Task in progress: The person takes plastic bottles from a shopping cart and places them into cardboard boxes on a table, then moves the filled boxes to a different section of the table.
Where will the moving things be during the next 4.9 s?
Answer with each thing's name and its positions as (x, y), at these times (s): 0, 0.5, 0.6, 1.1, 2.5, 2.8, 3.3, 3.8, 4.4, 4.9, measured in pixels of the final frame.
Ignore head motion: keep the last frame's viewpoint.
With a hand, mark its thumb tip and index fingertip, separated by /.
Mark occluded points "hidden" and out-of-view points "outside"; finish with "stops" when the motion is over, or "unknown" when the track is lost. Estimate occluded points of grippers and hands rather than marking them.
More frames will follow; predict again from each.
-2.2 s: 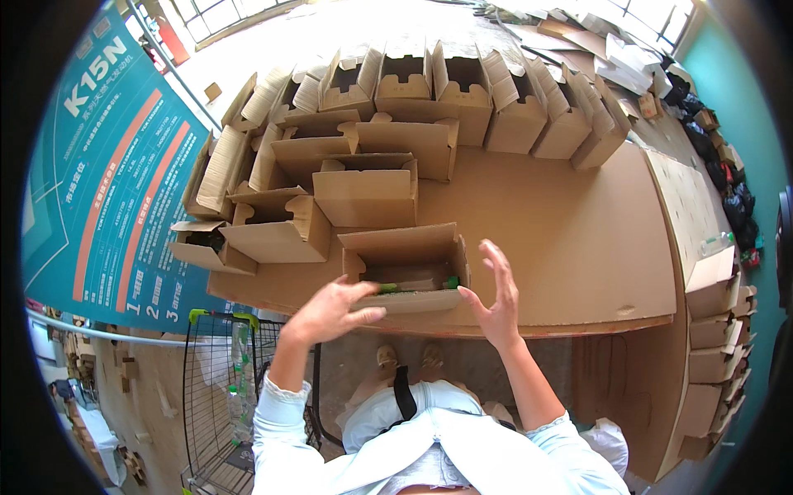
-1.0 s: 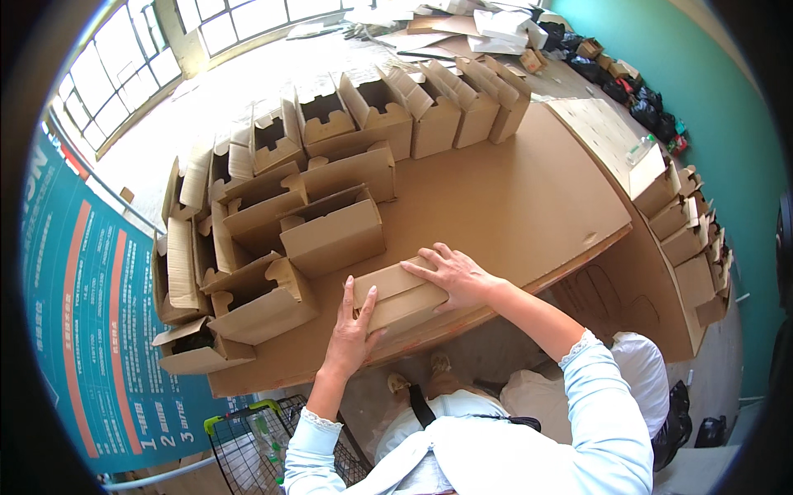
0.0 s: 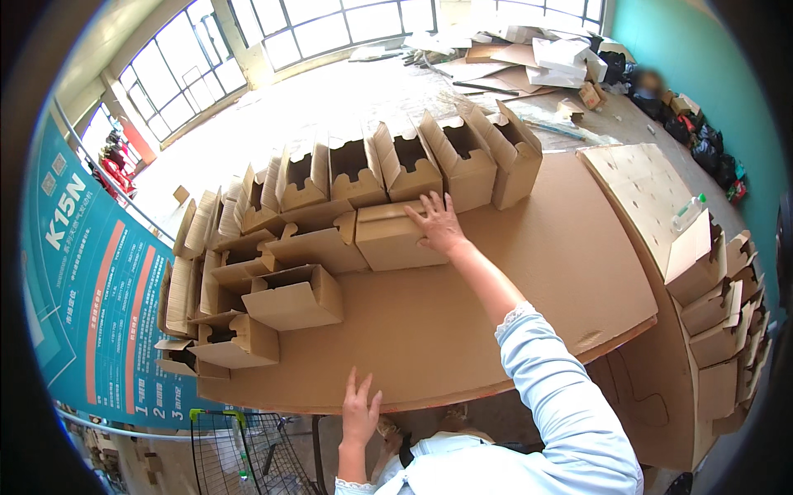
brown cardboard box: (694, 257) (694, 257) (694, 257) (694, 257) (633, 256) (474, 320) (417, 327) (427, 321) (414, 333) (342, 368)
clear plastic bottle with green cap: hidden hidden hidden hidden hidden hidden (260, 467) (263, 463) (237, 477) (148, 373)
left hand: (380, 392)/(371, 373) (288, 255)/(294, 247) (293, 244)/(301, 236) (400, 268)/(398, 265) (390, 380)/(392, 373) (248, 433)/(248, 424) (283, 484)/(280, 484) (273, 472)/(261, 467) (239, 477)/(244, 474) (130, 392)/(129, 358)
right hand: (422, 235)/(410, 205) (334, 433)/(329, 424) (325, 426)/(324, 418) (326, 480)/(338, 473) (644, 271)/(651, 287) (510, 358)/(517, 358) (488, 366)/(495, 351) (479, 371)/(487, 349) (476, 372)/(481, 354) (390, 400)/(376, 386)

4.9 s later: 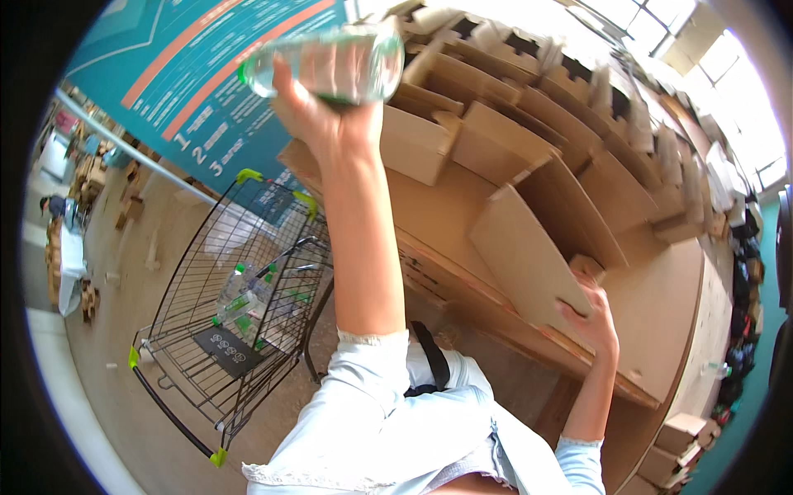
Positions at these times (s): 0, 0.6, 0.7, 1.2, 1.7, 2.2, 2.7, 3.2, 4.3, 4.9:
brown cardboard box: (545, 247) (615, 257) (617, 259) (632, 253) (595, 239) (568, 238) (599, 265) (575, 252) (620, 239) (628, 239)
clear plastic bottle with green cap: (325, 68) (567, 105) (607, 150) (558, 261) hidden hidden hidden hidden hidden hidden
clear plastic bottle with green cap: (282, 245) (282, 245) (282, 245) (282, 245) (282, 245) (282, 245) (309, 283) (263, 244) (572, 243) (628, 244)
left hand: (282, 62)/(304, 34) (597, 115)/(570, 74) (623, 187)/(617, 138) (525, 258)/(537, 237) (553, 251)/(561, 250) (273, 236)/(272, 231) (312, 279)/(312, 267) (274, 255)/(257, 242) (552, 239)/(558, 229) (599, 230)/(609, 187)
right hand: (560, 307)/(557, 285) (588, 318)/(593, 304) (588, 319)/(595, 307) (601, 308)/(604, 308) (599, 303)/(607, 302) (620, 303)/(623, 290) (635, 329)/(641, 326) (625, 325)/(628, 311) (601, 306)/(605, 307) (622, 302)/(655, 286)

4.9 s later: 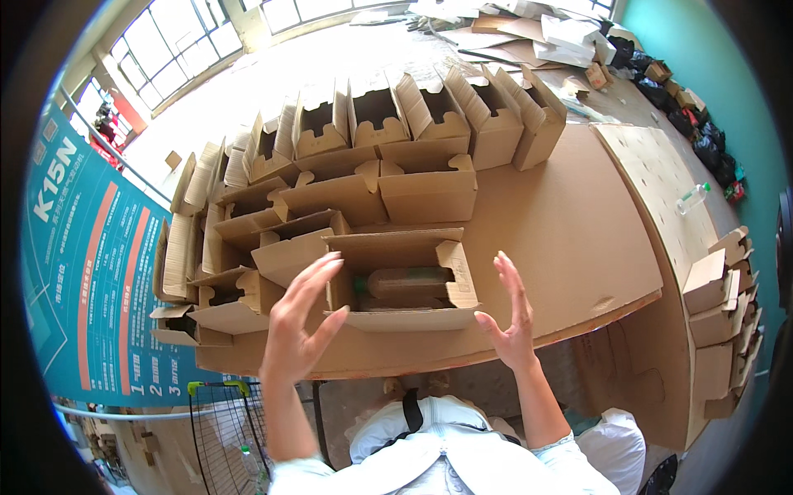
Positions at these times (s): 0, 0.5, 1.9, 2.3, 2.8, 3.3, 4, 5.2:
brown cardboard box: (400, 280) (393, 289) (525, 224) (512, 174) (523, 176) stops
brown cardboard box: (709, 282) (709, 282) (709, 282) (709, 282) (714, 275) (605, 257) (332, 322) (322, 328)
clear plastic bottle with green cap: hidden hidden hidden hidden hidden hidden (255, 477) (201, 447)
left hand: (350, 314)/(335, 261) (356, 291)/(317, 247) (501, 257)/(495, 206) (473, 198)/(464, 156) (481, 196)/(476, 155) (481, 230)/(467, 191) (262, 457)/(257, 455) (202, 441)/(193, 440)
right hand: (476, 309)/(503, 262) (445, 270)/(433, 207) (572, 246)/(553, 198) (585, 173)/(585, 148) (701, 280)/(706, 281) (616, 312)/(618, 311) (422, 327)/(410, 318) (410, 341)/(397, 333)

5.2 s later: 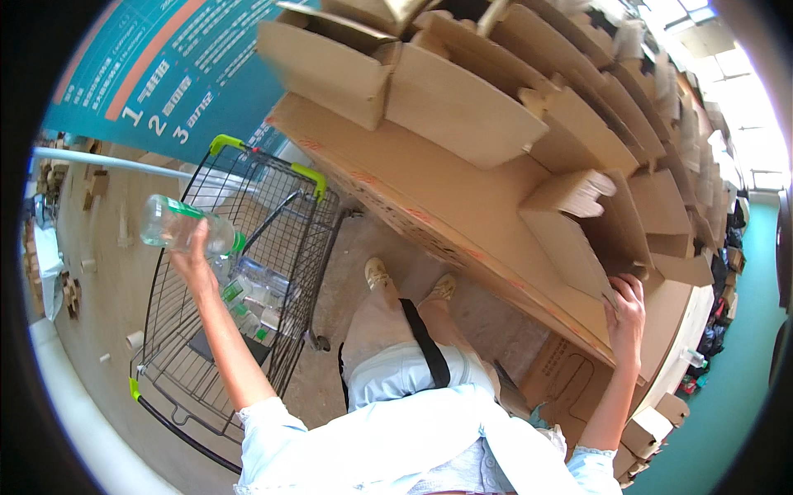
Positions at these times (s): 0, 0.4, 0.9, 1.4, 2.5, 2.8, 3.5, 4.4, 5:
brown cardboard box: (585, 235) (610, 272) (601, 271) (612, 270) (615, 258) (633, 230) (641, 219) stops
brown cardboard box: (647, 433) (647, 433) (647, 433) (647, 433) (647, 433) (647, 433) (647, 433) (647, 430) (665, 411)
clear plastic bottle with green cap: (190, 230) (704, 284) (565, 266) (588, 272) hidden hidden hidden hidden hidden
left hand: (201, 225)/(182, 213) (674, 324)/(689, 206) (544, 277)/(549, 251) (587, 282)/(567, 210) (568, 257)/(599, 230) (588, 279)/(610, 258) (539, 304)/(554, 290) (563, 323)/(583, 304) (554, 323)/(582, 309)
right hand: (609, 301)/(608, 287) (608, 317)/(608, 312) (596, 311)/(598, 310) (607, 303)/(635, 281) (599, 284)/(621, 249) (623, 249)/(641, 218) (607, 279)/(623, 259) (649, 427)/(647, 442) (655, 432)/(645, 435)

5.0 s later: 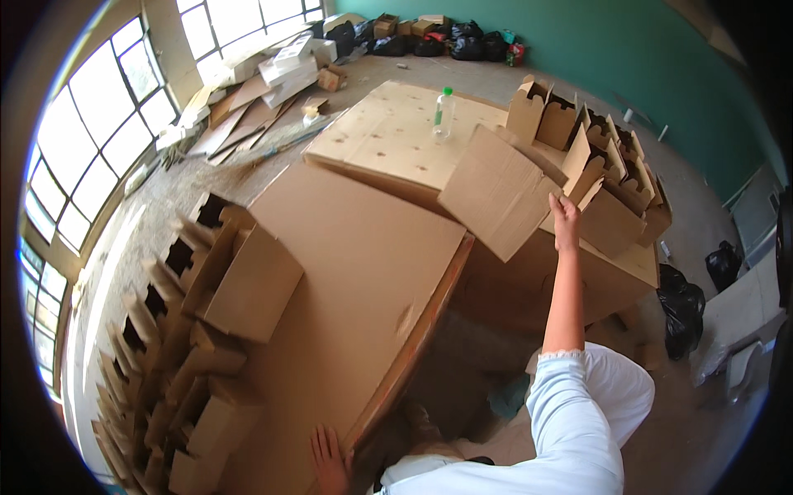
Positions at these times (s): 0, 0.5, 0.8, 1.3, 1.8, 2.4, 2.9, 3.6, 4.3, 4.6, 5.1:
brown cardboard box: (511, 188) (247, 488) outside outside (241, 456) (237, 475) outside outside outside (238, 454) (243, 459)
clear plastic bottle with green cap: hidden hidden hidden hidden outside outside hidden (269, 483) hidden hidden hidden
left hand: (350, 455)/(331, 430) outside/(272, 482) outside outside outside outside unknown
right hand: (551, 193)/(556, 211) (333, 478)/(320, 478) outside (265, 488)/(254, 490) (256, 438)/(253, 430) (268, 456)/(250, 457) outside/(251, 492) outside (256, 464)/(248, 462) (241, 426)/(231, 414) (255, 431)/(245, 417)

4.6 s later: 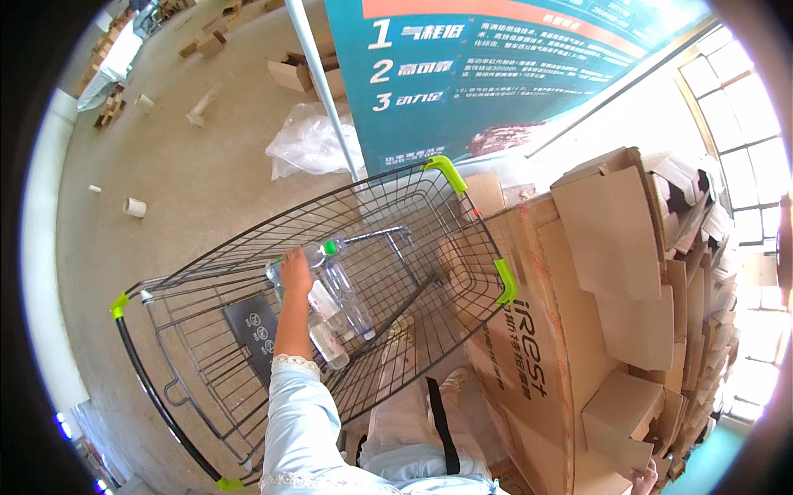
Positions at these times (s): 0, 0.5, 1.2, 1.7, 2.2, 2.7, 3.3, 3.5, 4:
brown cardboard box: (629, 421) (626, 425) (670, 477) (669, 485) (654, 454) (669, 468) (647, 484) outside (626, 470)
clear plastic bottle with green cap: (304, 260) (304, 272) (685, 445) (624, 431) hidden hidden hidden hidden hidden
left hand: (302, 267)/(299, 254) (317, 272)/(297, 252) (671, 475)/(704, 440) (627, 444)/(630, 429) (630, 414)/(639, 381) (606, 432)/(645, 394) (562, 442)/(592, 410) (561, 460)/(591, 436) (603, 430)/(607, 420)
right hand: (638, 469)/(645, 459) (630, 473)/(637, 465) (614, 471)/(619, 469) (620, 469)/(632, 463) (634, 440)/(668, 437) (600, 455)/(641, 428) (583, 472)/(627, 453) (576, 493)/(616, 478) (615, 490)/(634, 494)

